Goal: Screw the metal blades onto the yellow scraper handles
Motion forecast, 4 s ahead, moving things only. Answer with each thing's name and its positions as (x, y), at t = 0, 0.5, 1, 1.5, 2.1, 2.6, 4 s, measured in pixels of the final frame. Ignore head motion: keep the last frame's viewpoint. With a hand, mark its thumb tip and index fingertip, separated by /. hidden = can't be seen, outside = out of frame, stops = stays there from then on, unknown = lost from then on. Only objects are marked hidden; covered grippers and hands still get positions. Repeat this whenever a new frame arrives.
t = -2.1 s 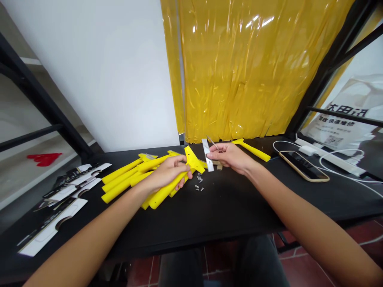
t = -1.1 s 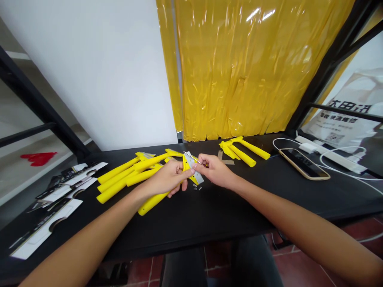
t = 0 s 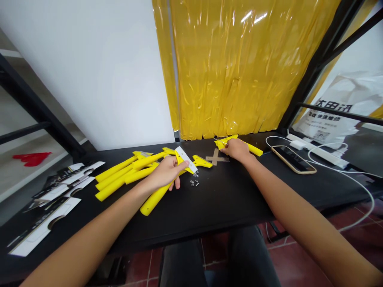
yellow scraper handle: (164, 187) (162, 185) (162, 185) (163, 184) (163, 182) (162, 182) (162, 174)
metal scraper blade: (186, 159) (184, 157) (185, 159) (188, 158) (188, 158) (188, 159) (193, 156)
yellow scraper clamp plate: (222, 144) (193, 150) (188, 156) (185, 161) (185, 159) (184, 161) (191, 158)
small red-handled screwdriver: (226, 144) (211, 143) (204, 152) (200, 156) (200, 156) (198, 158) (202, 150)
left hand: (191, 163)/(189, 172) (188, 162)/(186, 170) (187, 162)/(185, 171) (191, 162)/(187, 175) (190, 162)/(186, 174) (190, 164)/(187, 174) (184, 166)/(191, 156)
right hand: (222, 150)/(226, 150) (197, 151)/(200, 152) (189, 159)/(194, 160) (188, 165)/(192, 164) (189, 164)/(184, 151) (188, 167)/(183, 155) (191, 155)/(195, 159)

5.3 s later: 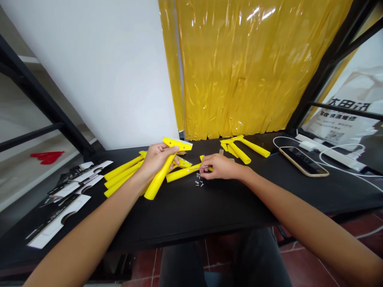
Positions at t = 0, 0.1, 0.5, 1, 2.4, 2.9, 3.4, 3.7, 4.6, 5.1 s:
yellow scraper handle: (163, 170) (165, 169) (161, 162) (170, 165) (164, 161) (161, 161) (162, 167) (174, 179) (177, 182) (177, 183)
metal scraper blade: (178, 140) (180, 140) (187, 148) (201, 170) (185, 145) (180, 143) (173, 133) (187, 146) (191, 151) (189, 151)
yellow scraper clamp plate: (178, 145) (179, 146) (183, 151) (196, 170) (182, 148) (177, 146) (171, 139) (186, 152) (189, 156) (188, 156)
small red-handled screwdriver: (206, 168) (210, 155) (221, 137) (208, 154) (208, 167) (210, 167) (213, 154) (211, 151) (207, 155) (206, 156)
left hand: (182, 148)/(183, 152) (182, 149)/(183, 152) (181, 157)/(185, 153) (189, 167)/(200, 164) (175, 155)/(185, 145) (176, 152)/(179, 143) (178, 147)/(175, 149) (192, 157)/(186, 162) (196, 165)/(189, 168) (197, 160)/(188, 165)
right hand: (203, 174)/(203, 175) (205, 164)/(206, 165) (211, 144)/(211, 145) (203, 158)/(200, 157) (204, 172)/(202, 171) (205, 177)/(202, 176) (204, 167)/(205, 166) (201, 157)/(202, 157) (199, 161)/(201, 161) (200, 160)/(199, 161)

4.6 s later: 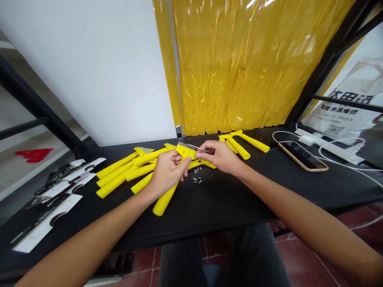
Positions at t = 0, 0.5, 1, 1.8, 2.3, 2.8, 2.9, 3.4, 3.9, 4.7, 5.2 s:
yellow scraper handle: (173, 180) (173, 181) (170, 178) (166, 171) (166, 172) (165, 174) (165, 174) (164, 173) (162, 171) (164, 170) (163, 168)
metal scraper blade: (187, 147) (186, 146) (182, 144) (174, 139) (175, 140) (177, 141) (178, 142) (175, 143) (172, 140) (175, 141) (172, 139)
yellow scraper clamp plate: (186, 152) (185, 152) (180, 149) (173, 144) (174, 145) (176, 147) (177, 147) (174, 148) (171, 145) (174, 145) (171, 144)
small red-handled screwdriver: (205, 151) (203, 152) (205, 138) (201, 149) (201, 150) (202, 150) (201, 149) (201, 144) (200, 150) (202, 149) (199, 146)
left hand: (193, 161)/(185, 165) (193, 156)/(185, 162) (187, 152)/(182, 156) (180, 148)/(178, 151) (181, 150)/(177, 153) (181, 153)/(177, 157) (181, 153)/(176, 157) (179, 154)/(171, 161) (175, 151)/(167, 158) (178, 151)/(171, 160) (175, 149)/(171, 158)
right hand: (196, 157)/(199, 157) (197, 156)/(197, 157) (203, 144)/(197, 141) (203, 153)/(194, 149) (204, 154)/(195, 151) (201, 147)/(205, 155) (201, 148)/(202, 151) (202, 149)/(201, 146) (201, 152)/(205, 155) (203, 149)/(207, 153) (200, 151)/(202, 149)

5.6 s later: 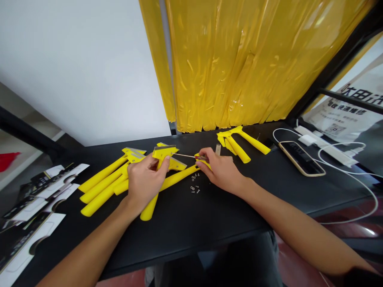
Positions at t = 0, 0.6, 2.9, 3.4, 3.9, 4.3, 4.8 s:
metal scraper blade: (165, 147) (164, 144) (168, 145) (162, 143) (172, 148) (175, 152) (183, 154)
yellow scraper clamp plate: (165, 152) (164, 150) (167, 151) (161, 150) (171, 154) (174, 157) (181, 160)
small red-handled screwdriver: (197, 157) (200, 157) (218, 179) (218, 179) hidden hidden hidden
left hand: (169, 160)/(163, 171) (166, 158)/(159, 171) (169, 161)/(168, 164) (169, 156)/(167, 159) (170, 151)/(173, 160) (170, 161)/(170, 163) (181, 167)/(180, 165)
right hand: (200, 162)/(201, 158) (206, 163)/(206, 170) unknown

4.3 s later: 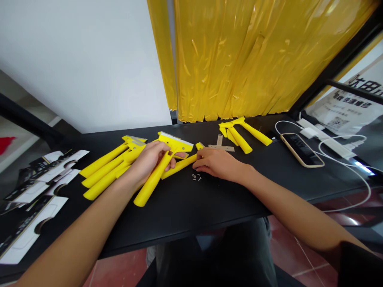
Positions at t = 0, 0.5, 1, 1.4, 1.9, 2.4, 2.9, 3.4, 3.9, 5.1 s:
yellow scraper handle: (159, 171) (163, 170) (155, 160) (153, 163) (154, 165) (151, 160) (161, 167) (166, 174) (162, 173) (167, 175)
metal scraper blade: (177, 139) (184, 141) (190, 142) (191, 141) (191, 140) (184, 140) (179, 131) (182, 137) (177, 136) (184, 141)
yellow scraper clamp plate: (175, 144) (183, 147) (185, 145) (186, 145) (186, 146) (180, 143) (177, 138) (180, 144) (175, 142) (182, 147)
small red-handled screwdriver: hidden hidden hidden hidden hidden (213, 163) hidden hidden hidden (223, 148)
left hand: (172, 148)/(171, 150) (183, 154)/(181, 152) (177, 155)/(183, 153) (176, 161)/(182, 160) (176, 160)/(183, 160) (172, 153)/(181, 149) (179, 148)/(167, 144) (184, 150)/(176, 147) stops
right hand: (197, 169)/(195, 170) (199, 158)/(196, 157) (195, 154)/(190, 154) (192, 159)/(186, 163) (188, 158)/(186, 153) (212, 166)/(212, 165) (201, 163)/(200, 164) (191, 149)/(188, 150) (181, 145)/(181, 146) (231, 152)/(233, 148)

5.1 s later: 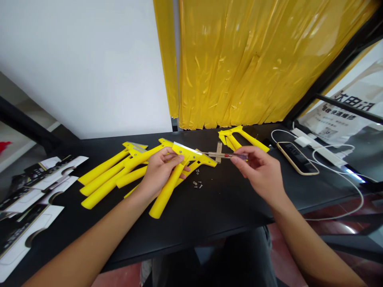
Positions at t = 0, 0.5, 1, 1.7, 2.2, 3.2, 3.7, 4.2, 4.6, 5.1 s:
yellow scraper handle: (171, 182) (170, 184) (169, 184) (169, 182) (158, 175) (154, 165) (156, 166) (153, 163) stops
metal scraper blade: (188, 148) (188, 149) (187, 148) (184, 147) (172, 137) stops
yellow scraper clamp plate: (186, 154) (186, 154) (185, 153) (183, 153) (170, 143) (168, 142) (171, 143) stops
small red-handled screwdriver: (226, 155) (201, 144) (202, 145) (202, 154) (198, 151) stops
small metal screw: (190, 156) (179, 153) (178, 152) (178, 152) (169, 145) (169, 146) (173, 148) (172, 146) stops
left hand: (188, 157)/(180, 155) (187, 156)/(179, 156) (186, 156)/(180, 154) (185, 157)/(178, 157) (172, 151)/(165, 151) (168, 151)/(164, 147) (168, 153)/(166, 145) (168, 152)/(166, 141) stops
right hand: (233, 159)/(235, 155) (205, 144)/(204, 139) (207, 146)/(205, 141) (201, 155)/(208, 158) (202, 153)/(206, 155) (198, 157)/(197, 155) (200, 156)/(197, 161) (199, 155)/(197, 159) (197, 157)/(195, 158) (198, 156)/(197, 155)

